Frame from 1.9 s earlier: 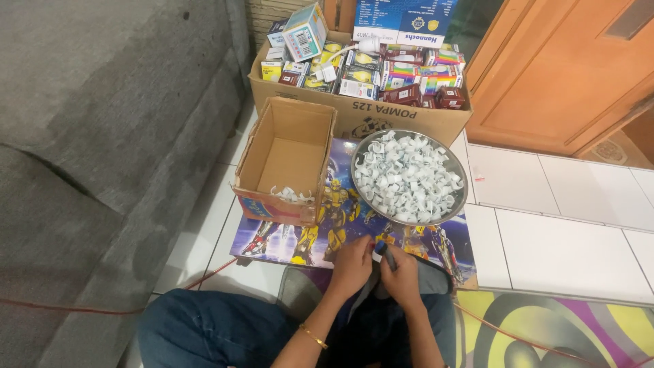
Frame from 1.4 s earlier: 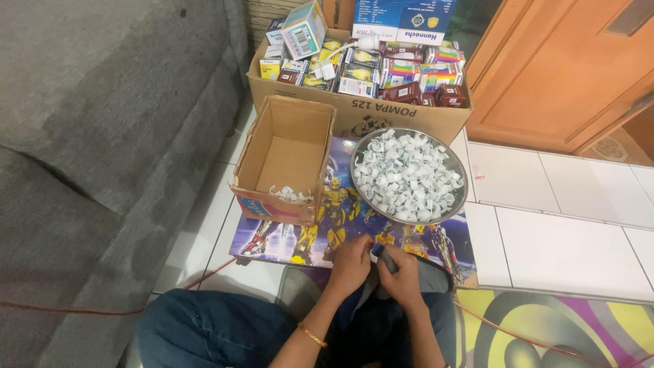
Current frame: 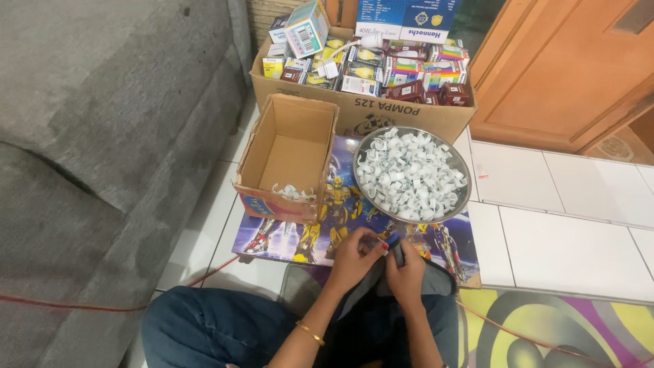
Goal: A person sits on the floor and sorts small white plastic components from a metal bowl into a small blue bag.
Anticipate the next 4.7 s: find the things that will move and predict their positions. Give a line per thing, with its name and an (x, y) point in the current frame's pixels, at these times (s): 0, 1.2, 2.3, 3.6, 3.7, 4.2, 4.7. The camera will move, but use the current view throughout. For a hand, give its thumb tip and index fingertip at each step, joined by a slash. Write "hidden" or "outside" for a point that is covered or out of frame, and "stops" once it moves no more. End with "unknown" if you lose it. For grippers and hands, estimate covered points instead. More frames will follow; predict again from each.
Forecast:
left hand: (386, 244)/(377, 238) (366, 250)/(384, 233) (367, 248)/(383, 224) (371, 246)/(386, 228) (371, 248)/(386, 229) (376, 251)/(393, 234) (366, 240)/(367, 236)
right hand: (391, 247)/(396, 259) (389, 256)/(377, 241) (390, 255)/(389, 269) (389, 258)/(378, 248) (389, 256)/(380, 255) (392, 253)/(383, 255) (401, 249)/(390, 253)

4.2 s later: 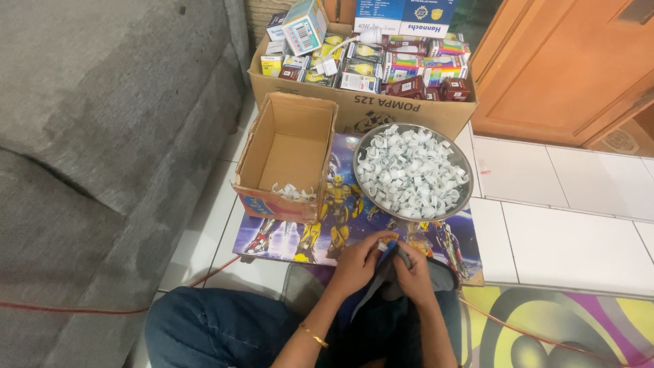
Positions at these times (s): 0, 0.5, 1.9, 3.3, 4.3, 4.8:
left hand: (378, 250)/(394, 232) (368, 239)/(368, 234) (373, 247)/(376, 233) (378, 255)/(386, 240) (375, 255)/(385, 240) (379, 251)/(386, 237)
right hand: (394, 251)/(385, 253) (403, 247)/(392, 251) (386, 247)/(378, 232) (396, 242)/(388, 246) (389, 244)/(382, 244) (387, 247)/(381, 238)

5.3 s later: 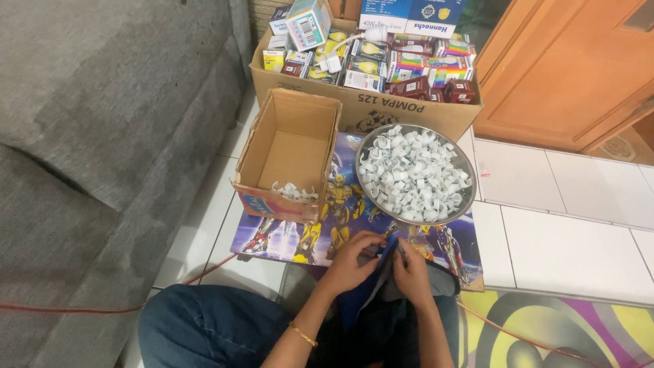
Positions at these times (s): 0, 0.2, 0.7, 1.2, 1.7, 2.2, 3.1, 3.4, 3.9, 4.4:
left hand: (379, 258)/(388, 243) (378, 259)/(387, 246) (377, 258)/(386, 246) (376, 257)/(384, 243) (378, 257)/(385, 247) (374, 257)/(381, 247) (378, 253)/(373, 244) (381, 253)/(383, 238) (381, 249)/(379, 234) (375, 256)/(379, 240)
right hand: (394, 246)/(383, 239) (394, 246)/(383, 241) (390, 251)/(383, 247) (385, 259)/(382, 242) (391, 246)/(394, 263) (382, 251)/(381, 256) (397, 247)/(391, 255) (396, 248)/(389, 249) (402, 248)/(389, 253) (380, 253)/(381, 241)

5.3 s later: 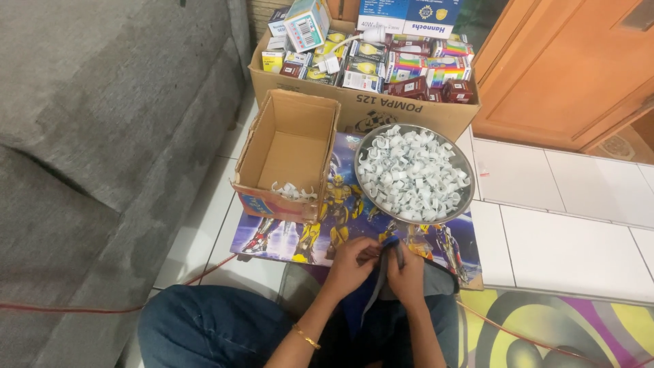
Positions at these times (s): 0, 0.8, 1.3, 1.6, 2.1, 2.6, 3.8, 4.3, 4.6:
right hand: (391, 247)/(391, 261) (383, 252)/(381, 247) (382, 254)/(384, 243) (383, 254)/(385, 243) (381, 254)/(385, 242) (381, 254)/(382, 242) (379, 251)/(384, 241) (390, 244)/(388, 227) (392, 247)/(383, 237)

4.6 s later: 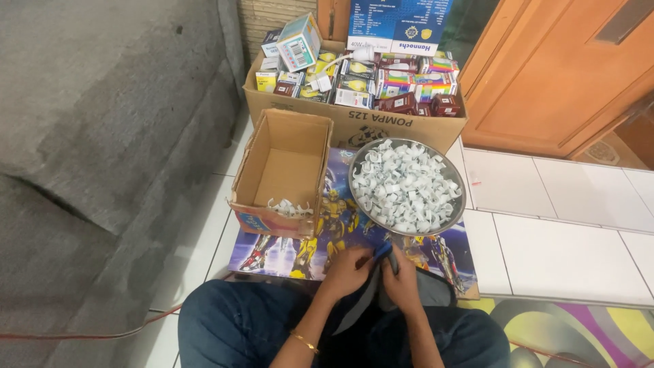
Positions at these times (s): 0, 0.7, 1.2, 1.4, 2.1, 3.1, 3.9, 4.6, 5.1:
small white plastic clip: hidden hidden hidden hidden (375, 255) (351, 248) (264, 190) hidden hidden
left hand: (372, 259)/(377, 263) (371, 255)/(372, 264) (368, 254)/(376, 254) (371, 256)/(373, 263) (367, 248)/(370, 258) (340, 252)/(344, 251) (254, 186)/(261, 181) (259, 208)/(273, 212) (381, 222)/(392, 204)
right hand: (387, 257)/(377, 246) (380, 256)/(372, 254) (377, 259)/(378, 261) (388, 256)/(389, 271) (383, 261)/(377, 249) (380, 258)/(377, 255) (381, 260)/(378, 264) (380, 261)/(375, 256) (383, 260)/(380, 250)

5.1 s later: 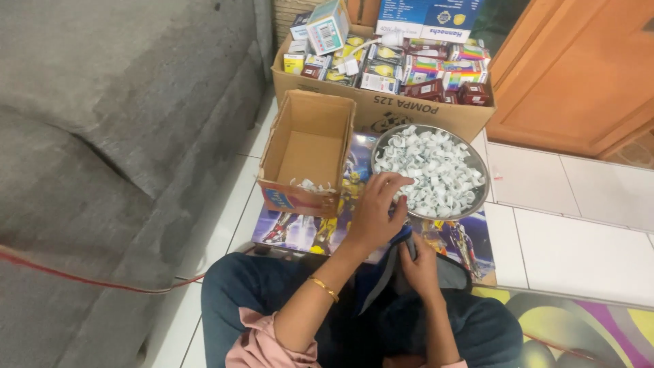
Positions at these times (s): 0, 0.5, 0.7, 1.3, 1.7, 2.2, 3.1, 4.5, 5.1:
small white plastic clip: hidden hidden hidden (404, 187) (408, 185) (403, 217) hidden (399, 244) (401, 245)
left hand: (403, 199)/(415, 182) (419, 195)/(420, 169) (414, 198)/(417, 183) (411, 189)/(410, 188) (409, 187)/(413, 182) (403, 221)/(403, 204) (409, 238)/(412, 232) (397, 231)/(397, 232) (397, 232)/(397, 234)
right hand: (401, 242)/(399, 233) (400, 245)/(396, 236) (398, 245)/(395, 233) (400, 243)/(394, 234) (399, 244)/(395, 233) (416, 238)/(413, 222) (408, 242)/(408, 226) (403, 247)/(400, 245) (404, 249)/(402, 244)

